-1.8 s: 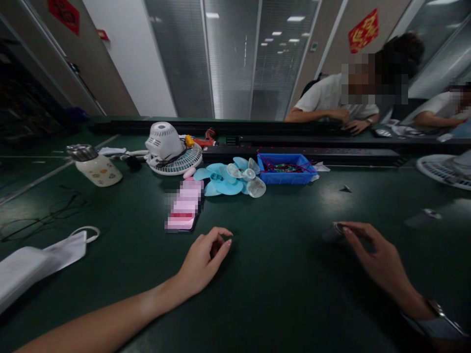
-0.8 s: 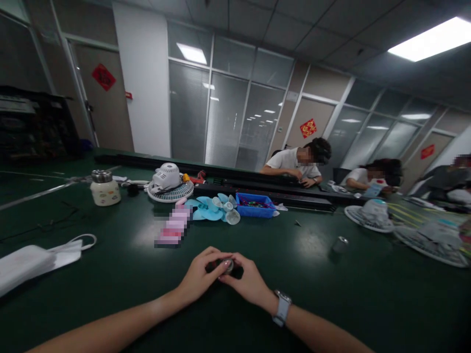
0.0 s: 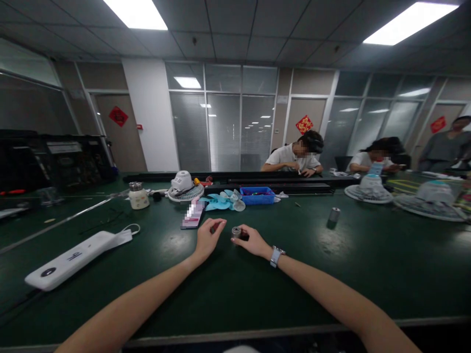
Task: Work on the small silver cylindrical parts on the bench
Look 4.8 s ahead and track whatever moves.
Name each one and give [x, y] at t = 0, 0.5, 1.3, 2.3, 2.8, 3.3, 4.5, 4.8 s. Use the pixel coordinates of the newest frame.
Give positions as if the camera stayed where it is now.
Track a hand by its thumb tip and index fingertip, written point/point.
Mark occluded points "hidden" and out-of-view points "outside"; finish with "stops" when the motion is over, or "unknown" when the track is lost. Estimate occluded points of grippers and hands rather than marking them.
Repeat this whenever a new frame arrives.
small silver cylindrical motor: [236, 232] [240, 232] hidden hidden [286, 218] [287, 219] [231, 238] [266, 217]
tiny dark metal piece: hidden hidden [225, 236] [268, 218] [286, 210] hidden hidden hidden
left hand: [224, 223]/[225, 222] [226, 234]/[226, 234] [218, 223]/[220, 227] [220, 225]/[220, 227] [220, 227]/[220, 228] [221, 227]/[220, 228] [224, 233]/[224, 234] [227, 242]/[227, 241]
right hand: [232, 241]/[232, 232] [236, 235]/[238, 230] [269, 220]/[274, 209] [261, 215]/[260, 214] [287, 209]/[287, 210] [281, 217]/[285, 216] [226, 248]/[227, 241] [261, 222]/[263, 219]

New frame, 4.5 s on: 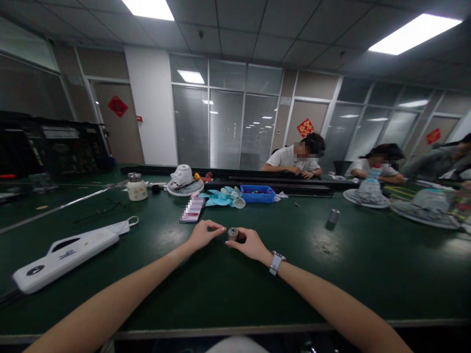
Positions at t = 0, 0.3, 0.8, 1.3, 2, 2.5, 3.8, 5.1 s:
small silver cylindrical motor: [233, 234] [268, 215] [278, 217] [286, 219] [286, 219] [286, 219] [235, 236] hidden
tiny dark metal piece: hidden hidden [224, 237] [226, 239] [286, 207] [285, 208] hidden [225, 235]
left hand: [225, 229]/[225, 230] [228, 239]/[227, 238] [219, 218]/[221, 224] [220, 220]/[221, 225] [221, 220]/[221, 226] [221, 221]/[221, 227] [234, 230]/[236, 229] [219, 221]/[218, 223]
right hand: [227, 244]/[228, 237] [262, 220]/[264, 217] [267, 217]/[274, 204] [240, 237]/[227, 237] [290, 211]/[285, 208] [289, 210]/[284, 208] [228, 244]/[229, 231] [268, 216]/[275, 204]

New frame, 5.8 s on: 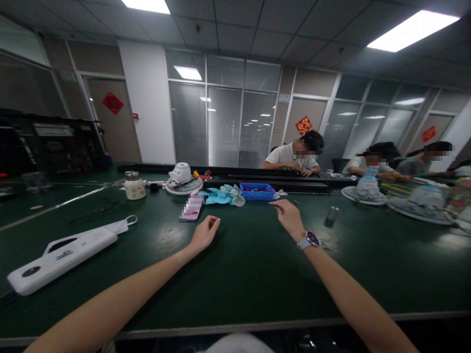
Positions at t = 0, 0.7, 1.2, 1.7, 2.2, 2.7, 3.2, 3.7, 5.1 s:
small silver cylindrical motor: hidden [291, 217] [281, 216] [236, 236] [234, 236] [290, 212] [294, 218] stops
tiny dark metal piece: [270, 203] [290, 205] [273, 209] [253, 213] [229, 219] [227, 227] [225, 239] [230, 238] hidden
left hand: [220, 219]/[219, 222] [221, 220]/[219, 222] [226, 224]/[224, 223] [237, 230]/[238, 229] [229, 222]/[228, 223] [226, 228]/[226, 226] [220, 221]/[220, 223] stops
right hand: [278, 210]/[269, 206] [295, 209]/[288, 204] [273, 218]/[277, 212] [229, 246]/[231, 234] [228, 247]/[230, 233] [283, 213]/[287, 210] [261, 219]/[262, 206] [240, 237]/[229, 236] [291, 213]/[293, 206]

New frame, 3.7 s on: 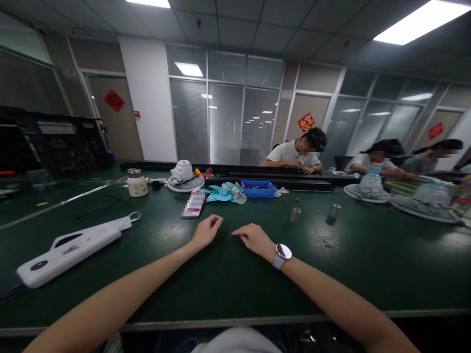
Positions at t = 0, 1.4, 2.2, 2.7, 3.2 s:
small silver cylindrical motor: [296, 215] [295, 213] [234, 232] [280, 207] hidden
left hand: [222, 219]/[223, 221] [223, 220]/[223, 222] [232, 220]/[233, 221] [226, 224]/[227, 223] [219, 215]/[218, 217]
right hand: [242, 233]/[230, 232] [292, 210]/[294, 203] [229, 243]/[233, 218] [275, 211]/[278, 199] [269, 212]/[272, 197]

